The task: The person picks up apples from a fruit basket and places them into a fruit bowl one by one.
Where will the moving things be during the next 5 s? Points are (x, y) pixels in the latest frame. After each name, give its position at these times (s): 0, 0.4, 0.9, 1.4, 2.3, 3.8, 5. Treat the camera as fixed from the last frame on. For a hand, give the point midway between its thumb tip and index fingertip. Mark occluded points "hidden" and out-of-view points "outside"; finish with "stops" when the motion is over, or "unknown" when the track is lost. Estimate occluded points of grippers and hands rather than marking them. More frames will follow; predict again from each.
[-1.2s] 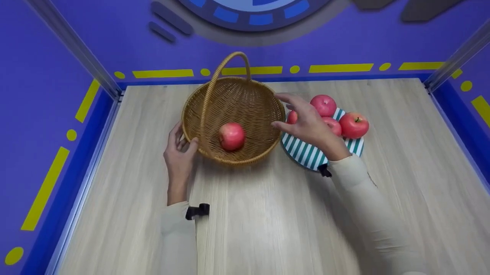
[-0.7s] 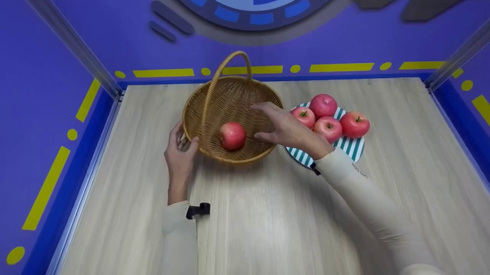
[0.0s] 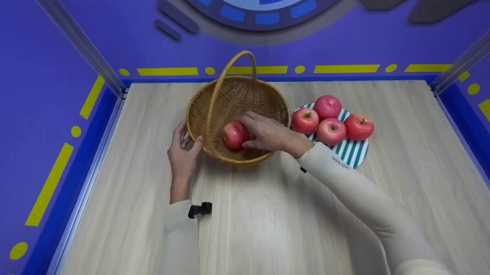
red apple: (236, 135) (236, 137) (240, 138) (243, 139) (241, 138) (258, 131) (286, 126)
right hand: (242, 137) (237, 140) (243, 142) (245, 142) (244, 141) (262, 134) (292, 128)

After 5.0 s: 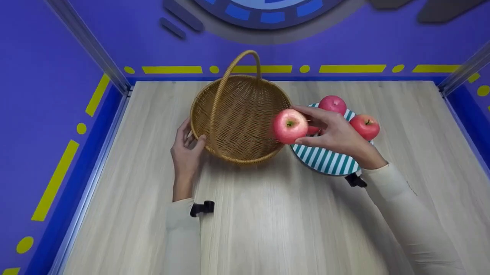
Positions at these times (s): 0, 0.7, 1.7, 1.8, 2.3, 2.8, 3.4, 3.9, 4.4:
red apple: (290, 126) (312, 134) (328, 147) (329, 148) (334, 155) (336, 158) (338, 158) stops
right hand: (296, 129) (319, 135) (334, 148) (335, 149) (339, 155) (340, 159) (344, 159) (346, 159) (348, 159)

